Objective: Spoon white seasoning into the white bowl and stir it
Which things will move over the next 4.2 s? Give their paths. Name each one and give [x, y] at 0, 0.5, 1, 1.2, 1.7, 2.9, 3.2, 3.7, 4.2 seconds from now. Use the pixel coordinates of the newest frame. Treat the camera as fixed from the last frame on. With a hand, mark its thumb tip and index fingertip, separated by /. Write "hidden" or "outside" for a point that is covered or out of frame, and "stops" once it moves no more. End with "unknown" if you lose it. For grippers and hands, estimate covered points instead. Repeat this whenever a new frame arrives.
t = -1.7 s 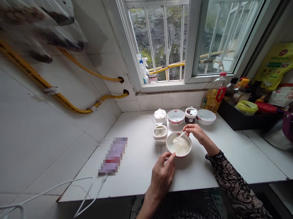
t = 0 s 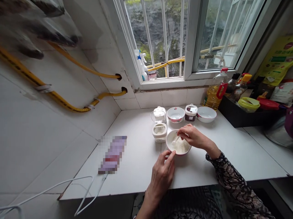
small white plastic spoon: [176, 139] [181, 137] [179, 135] [177, 132] [164, 130] [177, 141] [178, 138] [176, 131] [163, 132]
right hand: [179, 134]/[177, 138] [182, 131]/[181, 134] [184, 128]/[183, 129] [183, 126]/[182, 127] [171, 128]/[167, 130] [181, 134]/[179, 137] [184, 131]/[181, 133] [183, 126]/[181, 126] [172, 131]/[165, 133]

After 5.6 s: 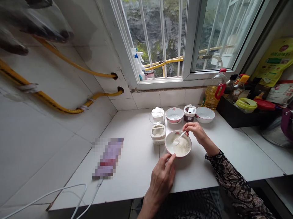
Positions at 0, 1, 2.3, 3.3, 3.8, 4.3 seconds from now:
small white plastic spoon: [179, 137] [160, 132] [175, 140] [177, 142] [177, 135] [164, 126]
right hand: [186, 130]/[183, 131] [171, 133]/[163, 134] [182, 132]/[179, 134] [182, 134]/[180, 138] [184, 129]/[182, 130] [173, 126]/[171, 126]

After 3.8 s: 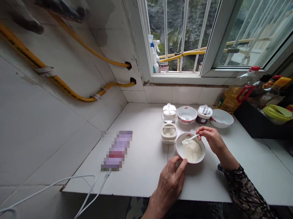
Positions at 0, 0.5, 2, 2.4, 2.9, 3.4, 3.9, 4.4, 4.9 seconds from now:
small white plastic spoon: [190, 139] [178, 127] [189, 151] [192, 144] [182, 129] [179, 130] [188, 148] [191, 145] [189, 138]
right hand: [199, 133]/[196, 134] [188, 129]/[186, 128] [196, 142]/[192, 148] [199, 136]/[196, 138] [192, 126]/[190, 127] [190, 131]/[185, 132] [194, 141]/[190, 147] [197, 139]/[194, 141] [197, 133]/[195, 133]

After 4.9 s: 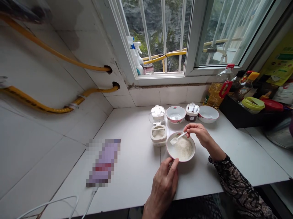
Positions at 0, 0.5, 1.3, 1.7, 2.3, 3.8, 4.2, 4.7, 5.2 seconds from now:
small white plastic spoon: [179, 137] [164, 132] [178, 148] [177, 146] [180, 141] [173, 131] [177, 143] [181, 147] [182, 140]
right hand: [186, 131]/[184, 132] [176, 133]/[169, 135] [184, 142]/[181, 147] [184, 137]/[181, 140] [187, 134]/[184, 137] [184, 127]/[180, 130] [183, 137]/[179, 142] [187, 138]/[184, 143] [190, 132]/[188, 133]

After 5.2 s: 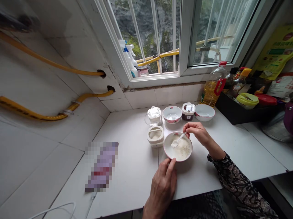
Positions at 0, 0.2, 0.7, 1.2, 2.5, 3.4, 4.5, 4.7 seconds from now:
small white plastic spoon: [179, 140] [178, 138] [161, 132] [176, 137] [171, 130] [175, 144] [175, 137] [167, 130]
right hand: [186, 131]/[184, 132] [186, 130]/[184, 131] [171, 133]/[165, 135] [182, 131]/[178, 135] [180, 126]/[177, 127] [180, 138]/[177, 144] [184, 129]/[181, 130] [177, 126]/[175, 127]

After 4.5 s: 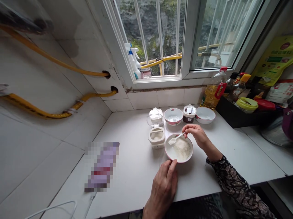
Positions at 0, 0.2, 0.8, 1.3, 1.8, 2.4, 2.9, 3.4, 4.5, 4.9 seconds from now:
small white plastic spoon: [177, 138] [169, 131] [175, 134] [180, 151] [180, 147] [173, 132] [170, 131] [177, 149] [177, 140] [174, 133]
right hand: [185, 131]/[183, 132] [179, 127]/[177, 128] [183, 130]/[180, 134] [182, 142]/[183, 150] [186, 137]/[183, 140] [183, 127]/[180, 128] [181, 129]/[177, 132] [180, 142]/[178, 149] [185, 133]/[183, 134] [183, 128]/[180, 129]

